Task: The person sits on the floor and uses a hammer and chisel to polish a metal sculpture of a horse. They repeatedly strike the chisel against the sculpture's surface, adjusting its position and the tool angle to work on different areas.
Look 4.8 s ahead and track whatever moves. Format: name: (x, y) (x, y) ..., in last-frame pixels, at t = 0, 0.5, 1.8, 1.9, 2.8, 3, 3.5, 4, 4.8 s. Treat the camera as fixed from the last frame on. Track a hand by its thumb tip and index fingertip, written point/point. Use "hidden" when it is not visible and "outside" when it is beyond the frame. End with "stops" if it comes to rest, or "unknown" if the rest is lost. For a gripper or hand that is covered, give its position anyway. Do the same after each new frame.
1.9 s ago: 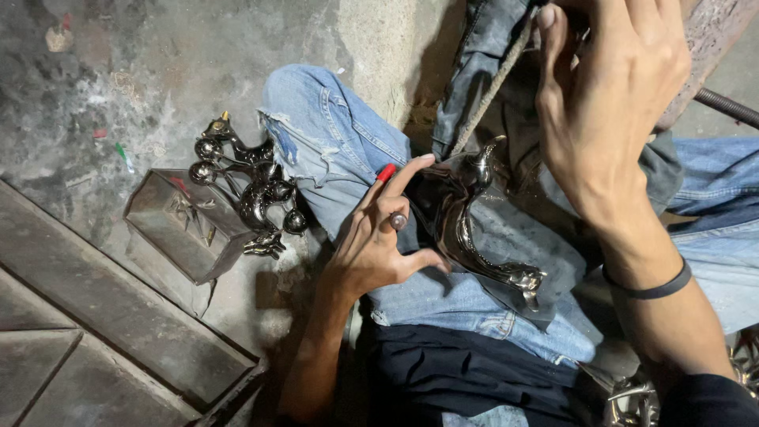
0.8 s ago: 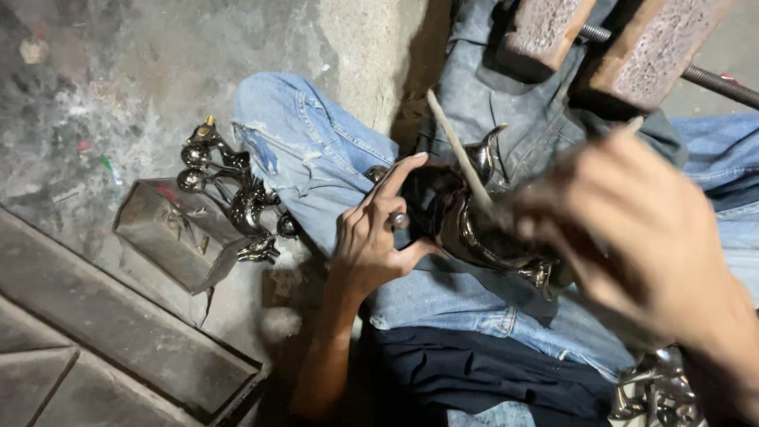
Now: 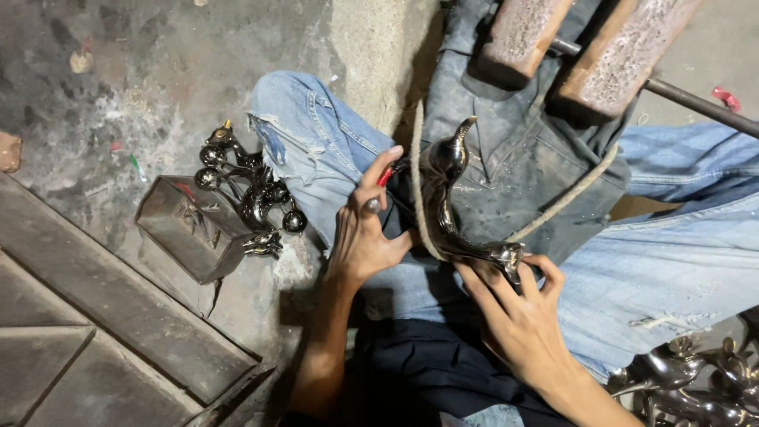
shiny metal horse sculpture: (440, 213) (437, 207) (413, 219) (413, 219) (412, 207) (435, 209) stops
metal chisel with red tip: (377, 193) (373, 188) (471, 89) (481, 101) (451, 71) (473, 77) (446, 85) (505, 79) (521, 80)
wooden block mallet: hidden hidden hidden hidden (502, 234) (605, 194) (611, 210) (669, 209) (631, 76)
beige rope loop: (522, 234) (507, 204) stops
left hand: (422, 221)/(380, 195) (409, 223)/(388, 160) (471, 121)/(470, 44) (474, 124)/(479, 48) (471, 103)/(462, 36) (479, 120)/(464, 44) (460, 115)/(454, 61) (488, 110)/(514, 17) (498, 99)/(529, 28)
right hand: (485, 311)/(461, 261) (602, 299)/(591, 290) (661, 181)/(674, 163) (672, 202)/(689, 183) (500, 273)/(535, 219) (540, 256)/(596, 210) (554, 286)/(591, 213) (664, 204)/(654, 196) (649, 93)/(643, 97)

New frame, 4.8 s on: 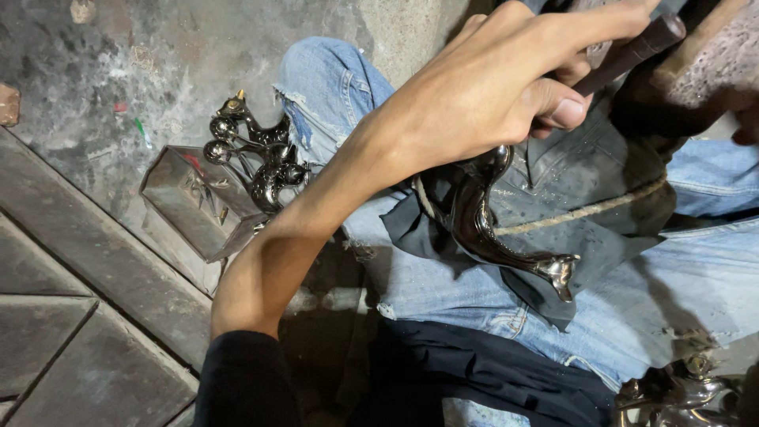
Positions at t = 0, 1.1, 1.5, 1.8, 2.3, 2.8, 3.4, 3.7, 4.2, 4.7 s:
metal chisel with red tip: (599, 78) (554, 66) (536, 60) (522, 54) (491, 67) (467, 61) (585, 75) (559, 50) (579, 50) (577, 53)
wooden block mallet: (700, 77) (701, 1) outside outside hidden hidden (691, 260) (602, 245) (712, 209) (744, 71)
left hand: (563, 97)/(625, 16) (544, 86)/(573, 21) (536, 82)/(549, 16) (530, 88)/(522, 24) (511, 96)/(492, 55) (490, 108)/(467, 46) (560, 105)/(596, 41) (535, 82)/(568, 14) (559, 78)/(605, 7) (552, 81)/outside
right hand: (719, 98)/(708, 102) (715, 57)/(700, 66) (715, 33)/(697, 47) (717, 4)/(699, 21) outside/(698, 16) outside (649, 282)/(655, 260) (560, 266)/(586, 229) (636, 260)/(674, 222) (672, 143)/(682, 105)

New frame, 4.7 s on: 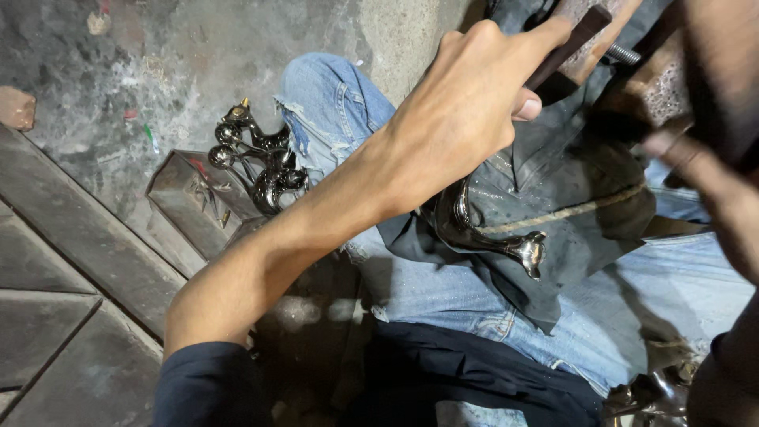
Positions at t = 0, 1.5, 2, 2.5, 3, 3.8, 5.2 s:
metal chisel with red tip: (550, 65) (568, 107) (583, 135) (573, 128) (546, 104) (496, 96) (520, 97)
wooden block mallet: (717, 83) (709, 148) (751, 202) outside (758, 122) (627, 24) (720, 154)
left hand: (529, 90)/(578, 15) (542, 129)/(589, 78) (547, 136)/(594, 116) (541, 139)/(588, 101) (524, 118)/(568, 76) (477, 107)/(492, 74) (518, 115)/(539, 67)
right hand: (651, 151)/(662, 115) (675, 181)/(691, 169) (702, 190)/(723, 176) (689, 190)/(724, 160) (694, 131)/(702, 91) (685, 34)/(689, 36) (654, 154)/(700, 115)

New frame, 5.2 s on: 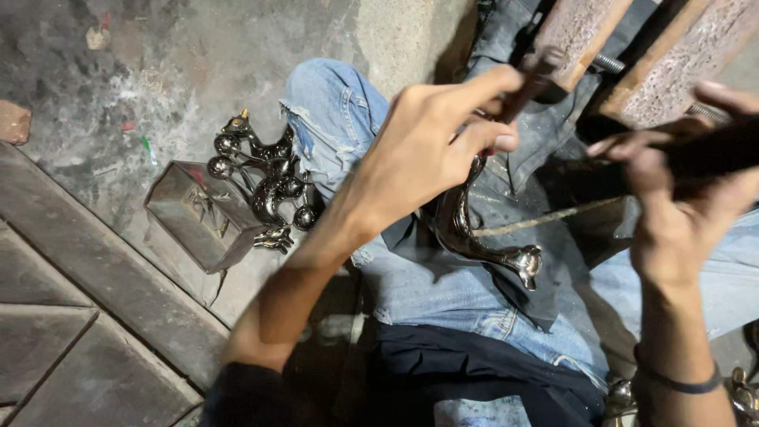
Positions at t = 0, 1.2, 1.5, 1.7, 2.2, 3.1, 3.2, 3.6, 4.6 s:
metal chisel with red tip: (517, 102) (560, 147) (547, 164) (537, 166) (522, 147) (490, 127) (484, 123) (456, 123) (436, 131)
wooden block mallet: (706, 154) (695, 229) (655, 208) (655, 205) (719, 168) (660, 50) (736, 87) (613, 22) (565, 251)
left hand: (515, 119)/(534, 74) (505, 150)/(561, 128) (510, 158)/(563, 141) (491, 154)/(554, 153) (510, 171)/(534, 134) (466, 136)/(492, 113) (457, 134)/(488, 106) (450, 134)/(459, 119) (447, 135)/(452, 137)
right hand: (644, 155)/(685, 118) (651, 222)/(658, 225) (645, 249)/(674, 226) (649, 240)/(657, 240) (672, 180)/(679, 170) (664, 139)/(641, 97) (661, 141)/(643, 95) (594, 132)/(579, 77) (533, 280)/(556, 210)

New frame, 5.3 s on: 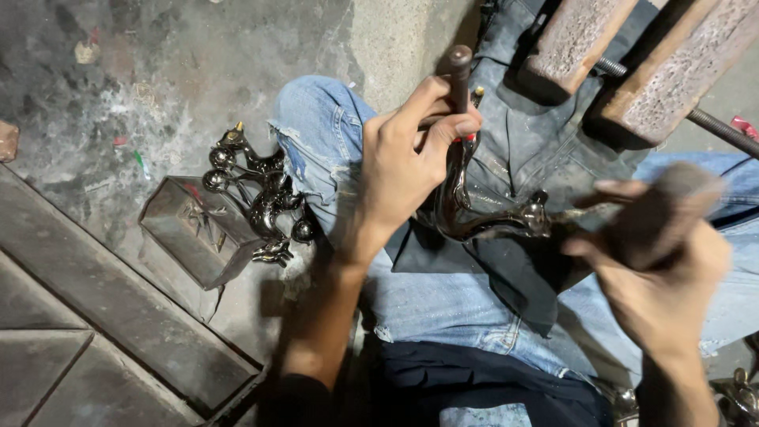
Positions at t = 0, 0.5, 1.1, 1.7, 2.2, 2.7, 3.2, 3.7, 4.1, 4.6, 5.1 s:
metal chisel with red tip: (460, 95) (509, 103) (552, 105) (542, 134) (540, 144) (521, 147) (482, 141) (459, 127) (454, 123) (426, 124) (410, 135)
wooden block mallet: (662, 219) (681, 217) (716, 181) (698, 218) (700, 233) (708, 213) (744, 156) (567, 22) (515, 65) (465, 73) (420, 80)
left hand: (467, 115)/(464, 102) (500, 114)/(520, 83) (519, 126)/(554, 88) (488, 132)/(554, 110) (490, 139)/(551, 125) (478, 145)/(531, 128) (463, 142)/(498, 123) (454, 134)/(465, 129) (451, 126)/(462, 123) (436, 128)/(443, 129) (430, 140)/(424, 142)
right hand: (583, 246)/(613, 222) (659, 217)/(700, 173) (659, 198)/(681, 172) (640, 219)/(706, 180) (659, 228)/(690, 215) (663, 201)/(690, 197) (679, 169)/(683, 156) (597, 83)/(576, 32) (529, 44)/(512, 16) (518, 30)/(503, 1) (487, 49)/(434, 21)

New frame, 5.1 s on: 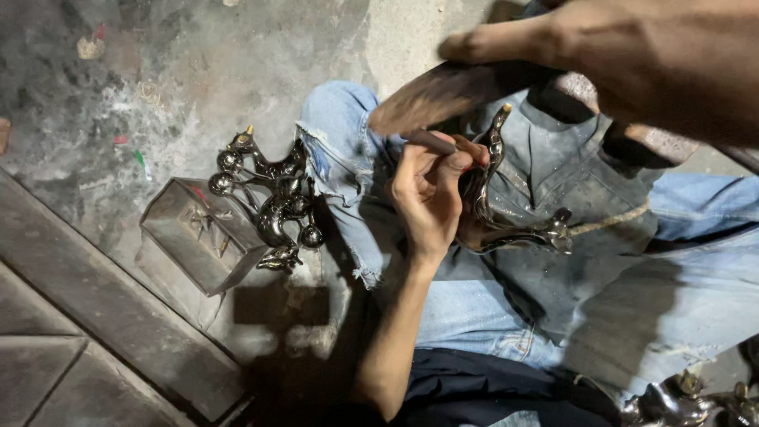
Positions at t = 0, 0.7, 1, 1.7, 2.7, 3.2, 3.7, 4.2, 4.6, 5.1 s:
metal chisel with red tip: (441, 146) (527, 134) (557, 146) (564, 161) (546, 188) (524, 183) (501, 152) (491, 155) (481, 136) (462, 136)
wooden block mallet: (463, 93) (742, 222) (719, 235) (733, 232) (729, 245) (714, 213) (705, 151) (692, 71) (584, 64) (512, 48)
left hand: (461, 152)/(456, 154) (532, 166)/(536, 126) (513, 149)/(566, 123) (516, 159)/(572, 146) (497, 167)/(557, 174) (487, 174)/(531, 166) (498, 166)/(513, 139) (484, 158)/(499, 150) (482, 147)/(489, 141) (469, 144)/(475, 138)
right hand: (536, 65)/(482, 36) (732, 206)/(718, 206) (683, 241)/(696, 217) (687, 233)/(704, 210) (702, 243)/(723, 228) (697, 214)/(715, 200) (619, 110)/(622, 87) (589, 81)/(590, 59) (572, 59)/(572, 38) (582, 53)/(584, 33)

